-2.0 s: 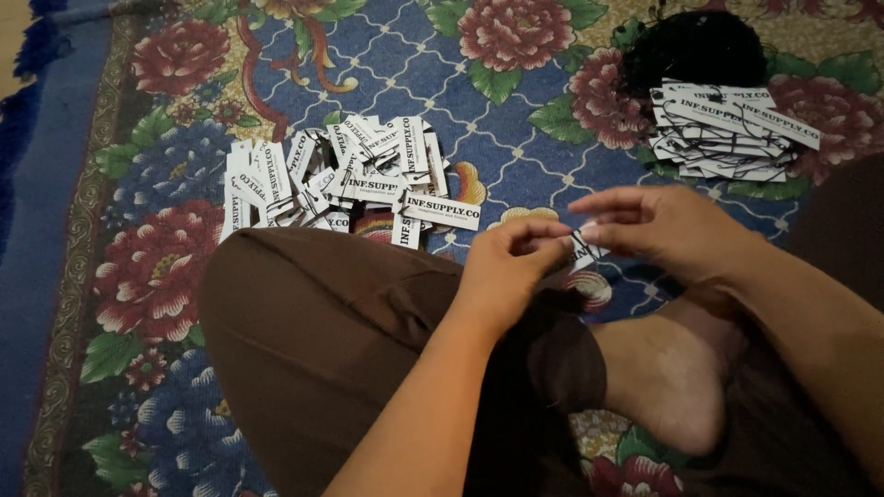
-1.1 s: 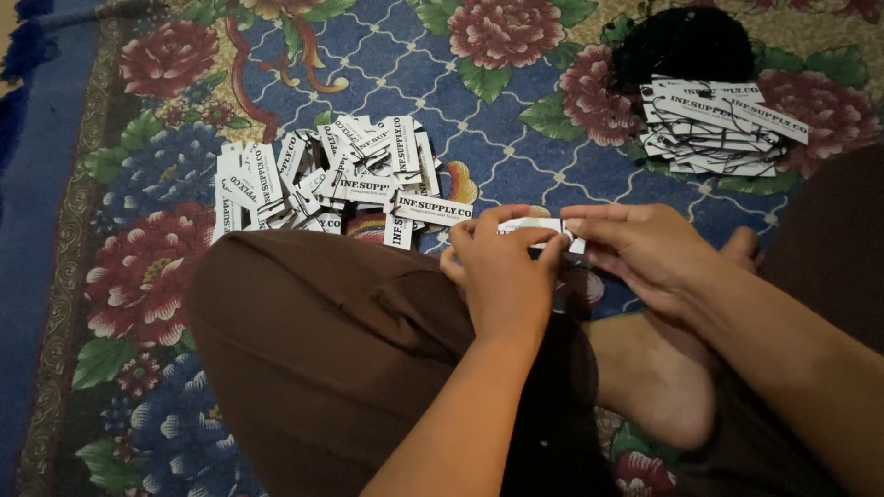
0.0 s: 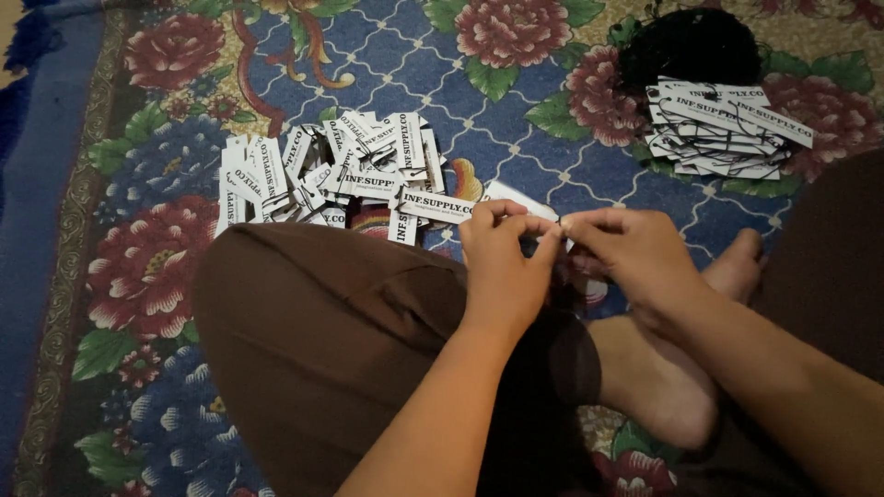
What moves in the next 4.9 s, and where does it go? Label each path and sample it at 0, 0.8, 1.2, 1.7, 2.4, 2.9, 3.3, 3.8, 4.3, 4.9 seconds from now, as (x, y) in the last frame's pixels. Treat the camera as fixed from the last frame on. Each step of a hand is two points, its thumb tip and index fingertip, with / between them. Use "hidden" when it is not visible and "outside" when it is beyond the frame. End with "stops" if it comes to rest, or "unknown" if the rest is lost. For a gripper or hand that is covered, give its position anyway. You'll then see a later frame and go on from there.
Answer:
white INF.SUPPLY.CO tag with black string: (524, 207) (519, 197) (520, 188) (517, 198) (505, 206) (491, 206) (480, 206) (467, 206) (446, 185) (446, 185)
white INF.SUPPLY.CO tag with black string: (772, 121) (772, 121) (772, 121) (772, 121) (772, 121) (772, 121) (772, 121) (772, 121) (772, 121) (730, 113)
left hand: (558, 234)/(550, 241) (549, 239)/(545, 230) (556, 242)/(553, 229) (554, 224)/(545, 226) (549, 235)/(541, 230) (556, 250)/(549, 242) (554, 246)/(547, 229) (435, 179)/(423, 184) (472, 195)/(450, 182) (480, 207)/(467, 195)
right hand: (565, 231)/(568, 222) (557, 248)/(552, 221) (565, 235)/(564, 218) (561, 242)/(559, 224) (560, 241)/(555, 232) (564, 248)/(556, 238) (567, 233)/(560, 199) (590, 215)/(580, 188) (673, 167)/(664, 140) (741, 139)/(754, 112)

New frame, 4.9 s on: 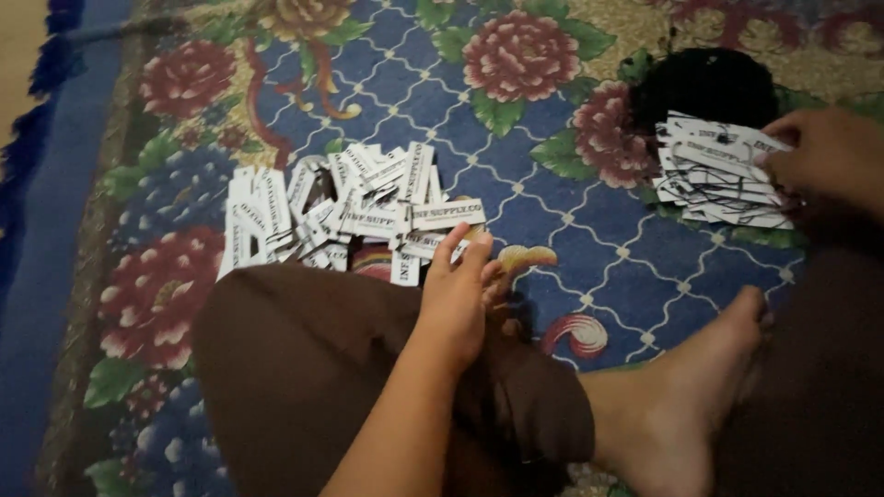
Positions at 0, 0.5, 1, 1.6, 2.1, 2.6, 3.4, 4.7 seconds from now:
white INF.SUPPLY.CO tag with black string: (757, 144) (755, 128) (585, 252) (586, 318) (584, 347) (575, 363) (543, 372) (576, 388)
left hand: (481, 242)/(471, 224) (505, 243)/(500, 222) (585, 289)/(548, 224) (531, 251)/(538, 244) (547, 271)/(527, 262) (571, 293)/(562, 303) (561, 313)/(574, 314) (571, 329)/(584, 326)
right hand: (768, 165)/(784, 137) (776, 124)/(779, 104) (585, 227)/(581, 208) (586, 276)/(576, 255) (577, 298)/(575, 265) (574, 314)/(558, 268) (605, 287)/(566, 269) (601, 298)/(573, 284)

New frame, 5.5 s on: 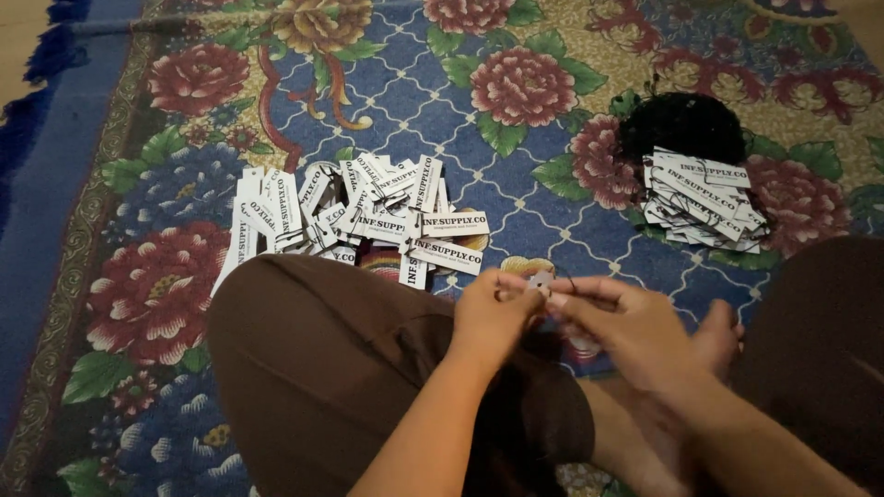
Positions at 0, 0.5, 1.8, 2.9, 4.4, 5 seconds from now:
white INF.SUPPLY.CO tag with black string: (541, 287) (574, 267) (625, 364) (614, 317) (607, 350) (596, 349)
left hand: (544, 300)/(532, 293) (525, 280)/(526, 279) (575, 341)/(583, 330) (557, 295)/(567, 284) (561, 316)/(547, 303) (563, 321)/(564, 310)
right hand: (550, 308)/(552, 288) (566, 318)/(546, 315) (631, 278)/(613, 282) (627, 311)/(602, 305) (588, 319)/(580, 291) (590, 311)/(583, 294)

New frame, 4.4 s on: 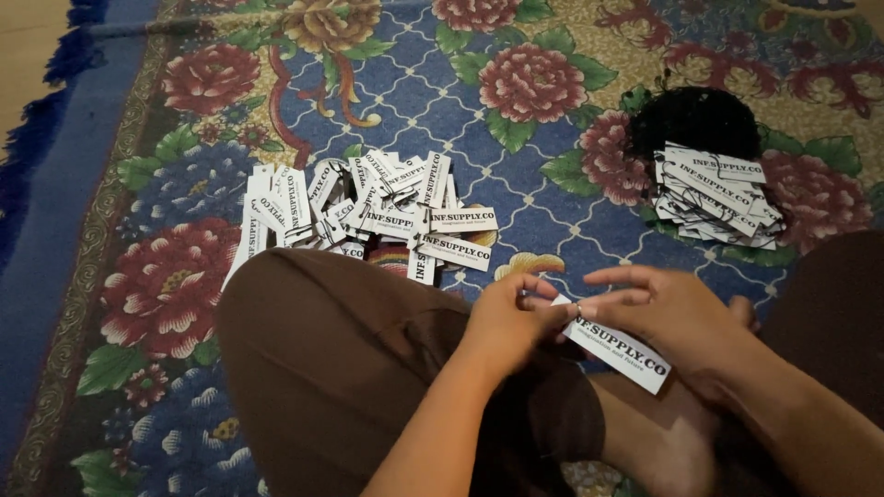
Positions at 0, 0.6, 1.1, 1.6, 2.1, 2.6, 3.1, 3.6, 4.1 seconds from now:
white INF.SUPPLY.CO tag with black string: (615, 347) (603, 345) (603, 349) (602, 354) (602, 354) (607, 343) (575, 345) stops
left hand: (568, 313)/(554, 300) (569, 318)/(570, 307) (561, 317)/(563, 309) (560, 315)/(555, 290) (561, 318)/(553, 324) (574, 307)/(564, 303) stops
right hand: (594, 316)/(587, 287) (597, 308)/(590, 290) (587, 312)/(582, 297) (584, 319)/(576, 303) (571, 318)/(574, 294) (579, 306)/(580, 277) (582, 309)/(585, 276) (581, 308)/(578, 275) (576, 302)/(588, 277)

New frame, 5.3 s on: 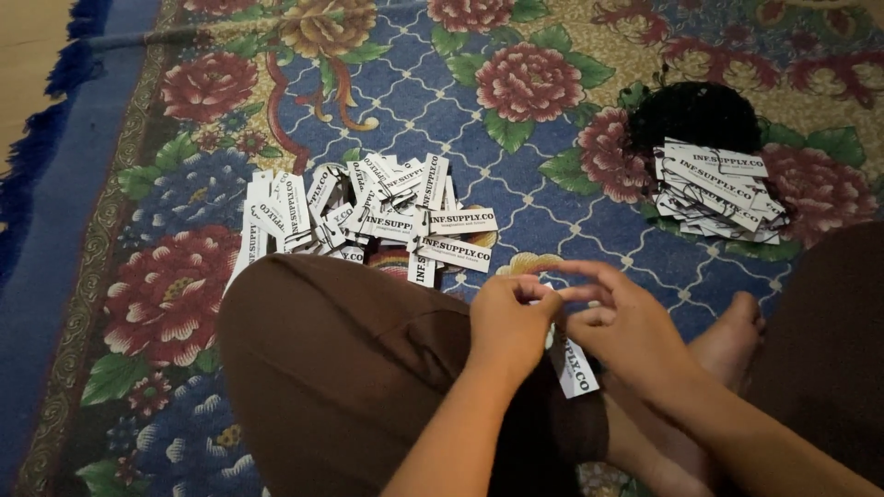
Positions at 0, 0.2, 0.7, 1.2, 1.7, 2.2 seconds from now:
white INF.SUPPLY.CO tag with black string: (569, 352) (569, 347) (590, 288) (605, 282) (554, 248) (429, 222)
left hand: (559, 303)/(555, 308) (546, 292)/(547, 299) (533, 281)/(534, 291) (547, 305)/(545, 308) (517, 293)/(542, 297) (497, 257)/(468, 250)
right hand: (567, 331)/(562, 264) (565, 333)/(565, 268) (592, 296)/(596, 243) (610, 275)/(612, 244) (619, 271)/(618, 252) (608, 278)/(607, 260)

